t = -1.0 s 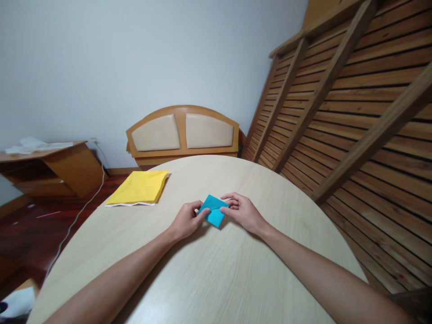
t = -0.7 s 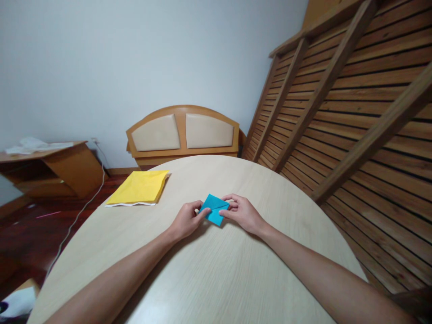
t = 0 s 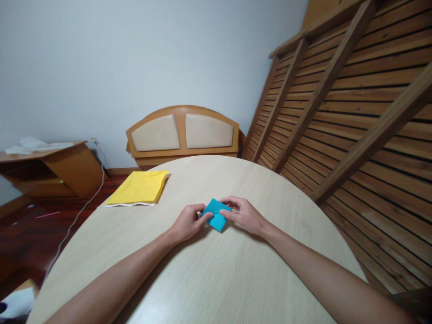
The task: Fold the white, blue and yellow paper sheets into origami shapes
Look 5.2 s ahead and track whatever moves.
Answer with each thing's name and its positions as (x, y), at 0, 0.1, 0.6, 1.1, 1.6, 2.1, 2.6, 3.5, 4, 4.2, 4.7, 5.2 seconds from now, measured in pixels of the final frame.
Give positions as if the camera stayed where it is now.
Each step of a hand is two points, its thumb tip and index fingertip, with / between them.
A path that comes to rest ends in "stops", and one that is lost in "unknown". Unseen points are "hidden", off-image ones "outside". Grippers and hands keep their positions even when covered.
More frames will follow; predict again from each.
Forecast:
folded blue origami paper: (217, 214) (219, 218) (219, 219) (219, 221) (216, 226) (218, 219) stops
left hand: (213, 213)/(209, 220) (214, 216)/(210, 223) (212, 210)/(211, 215) (213, 212)/(211, 219) (213, 212)/(211, 217) (207, 211)/(207, 207) (212, 223)/(219, 222) (217, 232)/(219, 223) (218, 229)/(218, 226) (217, 228)/(218, 227) (216, 225)/(221, 224) (215, 225)/(218, 225)
right hand: (219, 211)/(217, 204) (217, 213)/(215, 210) (218, 214)/(220, 214) (221, 212)/(219, 211) (219, 218)/(220, 219) (223, 214)/(223, 212) (224, 218)/(220, 214) (225, 227)/(216, 214) (225, 232)/(223, 228) (225, 230)/(225, 232) (223, 225)/(216, 223) (223, 224)/(219, 225)

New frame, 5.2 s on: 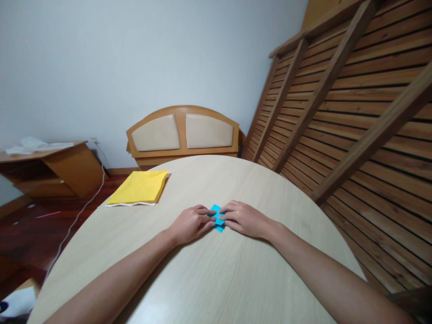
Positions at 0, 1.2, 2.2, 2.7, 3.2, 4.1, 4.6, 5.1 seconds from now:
left hand: (215, 224)/(218, 225) (208, 216)/(215, 209) (211, 221)/(219, 214) (210, 219)/(217, 212) (212, 224)/(217, 213) (205, 212)/(208, 212) (206, 210)/(209, 206) (204, 210)/(210, 210)
right hand: (223, 224)/(219, 225) (223, 214)/(214, 206) (222, 218)/(212, 210) (230, 222)/(217, 217) (226, 216)/(218, 216) (223, 215)/(217, 212) (224, 208)/(220, 208) (228, 209)/(222, 208)

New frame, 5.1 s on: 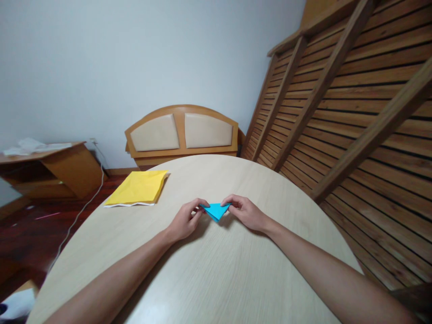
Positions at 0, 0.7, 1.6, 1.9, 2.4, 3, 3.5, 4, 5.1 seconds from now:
folded blue origami paper: (216, 211) (215, 213) (217, 217) (217, 217) (220, 219) (218, 216) (214, 205) stops
left hand: (203, 210)/(209, 209) (207, 209)/(209, 210) (211, 215)/(213, 217) (211, 214)/(212, 216) (212, 216)/(210, 221) (211, 214)/(212, 218) (209, 207)/(210, 210) (211, 206)/(208, 212) (213, 213)/(213, 207)
right hand: (227, 208)/(221, 207) (224, 211)/(218, 211) (215, 215)/(214, 215) (216, 213)/(215, 215) (220, 214)/(218, 216) (220, 204)/(214, 204) (214, 211)/(212, 210) (214, 211)/(211, 211) (214, 215)/(212, 206)

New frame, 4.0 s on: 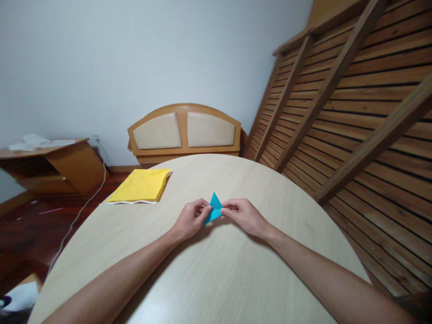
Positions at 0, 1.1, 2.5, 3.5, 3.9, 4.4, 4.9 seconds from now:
left hand: (214, 207)/(211, 213) (217, 214)/(217, 208) (215, 212)/(219, 204) (214, 209)/(212, 209) (215, 210)/(210, 201) (215, 212)/(214, 212) (215, 214)/(212, 219)
right hand: (218, 212)/(214, 212) (218, 216)/(215, 207) (226, 208)/(217, 205) (219, 215)/(220, 212) stops

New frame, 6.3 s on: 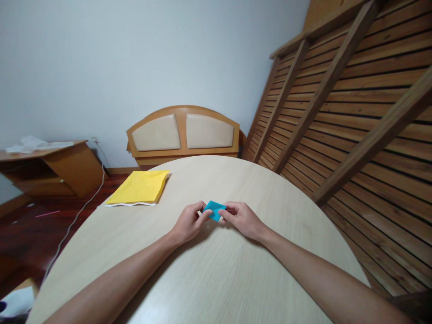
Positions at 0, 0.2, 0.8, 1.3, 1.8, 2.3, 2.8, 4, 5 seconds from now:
right hand: (217, 211)/(219, 219) (217, 211)/(219, 218) (216, 214)/(215, 215) (216, 217)/(216, 213) (215, 221)/(218, 219) (216, 220)/(223, 225) (218, 216)/(218, 217) stops

